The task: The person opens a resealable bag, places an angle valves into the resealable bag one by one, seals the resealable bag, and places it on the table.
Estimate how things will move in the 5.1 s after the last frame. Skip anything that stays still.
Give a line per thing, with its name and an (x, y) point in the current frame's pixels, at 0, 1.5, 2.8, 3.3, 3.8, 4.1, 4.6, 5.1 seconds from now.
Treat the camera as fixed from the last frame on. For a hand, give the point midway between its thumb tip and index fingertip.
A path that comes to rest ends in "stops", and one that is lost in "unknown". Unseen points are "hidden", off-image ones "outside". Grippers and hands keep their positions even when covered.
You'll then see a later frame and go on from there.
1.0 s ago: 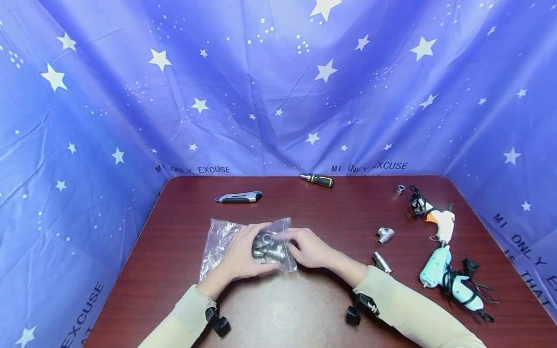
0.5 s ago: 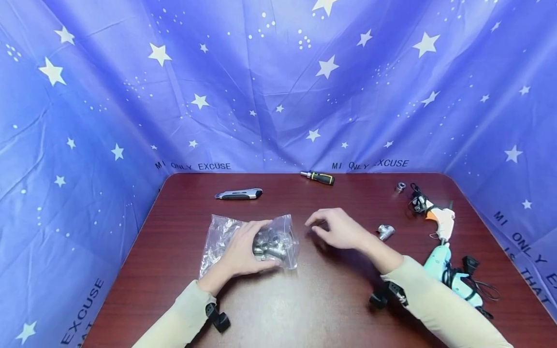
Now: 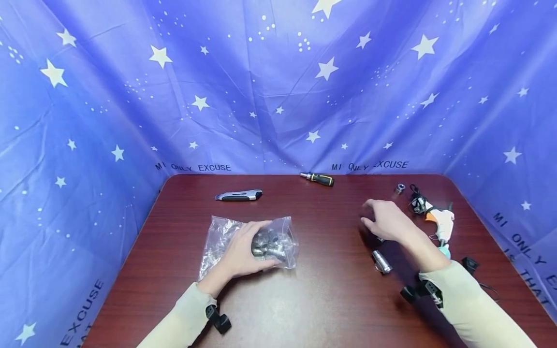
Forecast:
T-shaped metal angle valve: hidden (327, 217) (282, 237) hidden hidden hidden hidden hidden
cylindrical metal valve fitting: (381, 262) (381, 262) (381, 262) (381, 262) (381, 262) (381, 262) (379, 258) (363, 236)
right hand: (366, 214) (328, 222) (280, 241) (298, 235) (353, 224) (372, 244) (378, 260) (362, 238)

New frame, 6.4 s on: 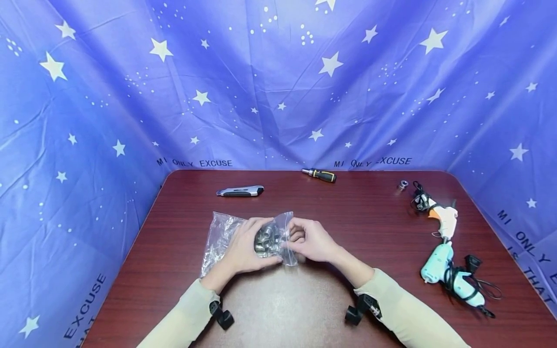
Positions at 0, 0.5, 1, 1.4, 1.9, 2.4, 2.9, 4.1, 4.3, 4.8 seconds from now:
clear resealable bag: (251, 242) (251, 242) (251, 241) (251, 242) (252, 242) (254, 245) (257, 245) (281, 234) (290, 227) (304, 213)
left hand: (281, 239) (281, 240) (281, 240) (282, 240) (281, 239) (286, 222) (295, 217) (296, 191) (295, 182) (282, 174)
right hand: (288, 244) (291, 241) (301, 253) (301, 269) (296, 271) (300, 273) (299, 275) (332, 232) (340, 215) (354, 188)

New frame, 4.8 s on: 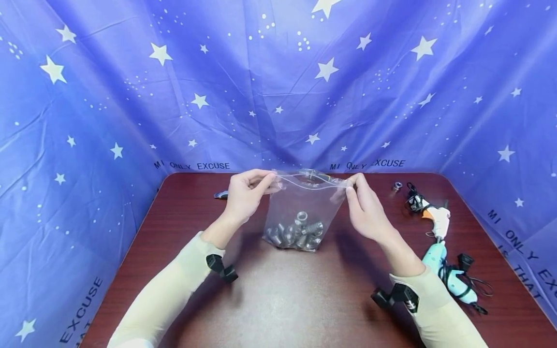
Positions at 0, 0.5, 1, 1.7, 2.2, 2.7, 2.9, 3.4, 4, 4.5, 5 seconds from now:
left hand: (280, 175) (272, 186) (271, 184) (278, 188) (281, 188) (284, 189) (283, 189) (285, 190) (292, 189) stops
right hand: (350, 188) (353, 186) (348, 180) (286, 188) (287, 188) (291, 189) (296, 189) (302, 187) (305, 188) (309, 187) (314, 189)

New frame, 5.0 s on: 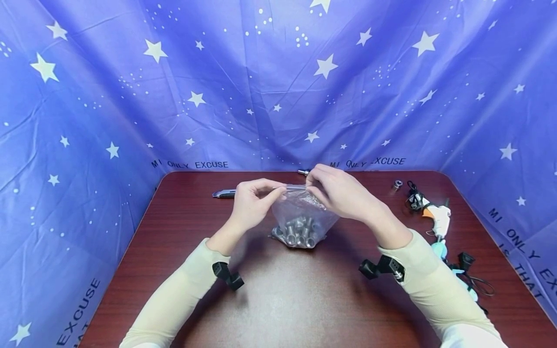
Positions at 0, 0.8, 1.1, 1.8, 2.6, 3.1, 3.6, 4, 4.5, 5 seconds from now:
right hand: (313, 189) (321, 189) (324, 189) (331, 190) (337, 190) (341, 191) (346, 190) (350, 192) (354, 193) (357, 194)

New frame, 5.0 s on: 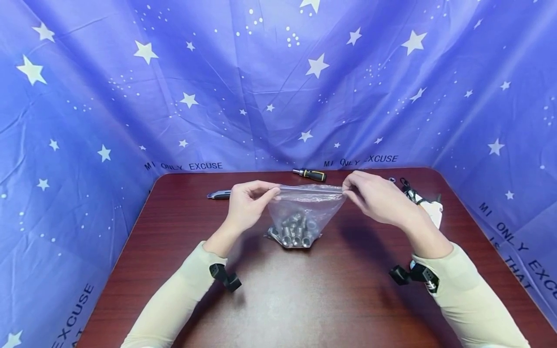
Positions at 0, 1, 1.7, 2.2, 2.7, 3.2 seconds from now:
left hand: (282, 189) (287, 214) (288, 212) (287, 226) (289, 232) (286, 228)
right hand: (351, 192) (345, 186) (315, 221) (314, 219) (316, 224) (317, 224)

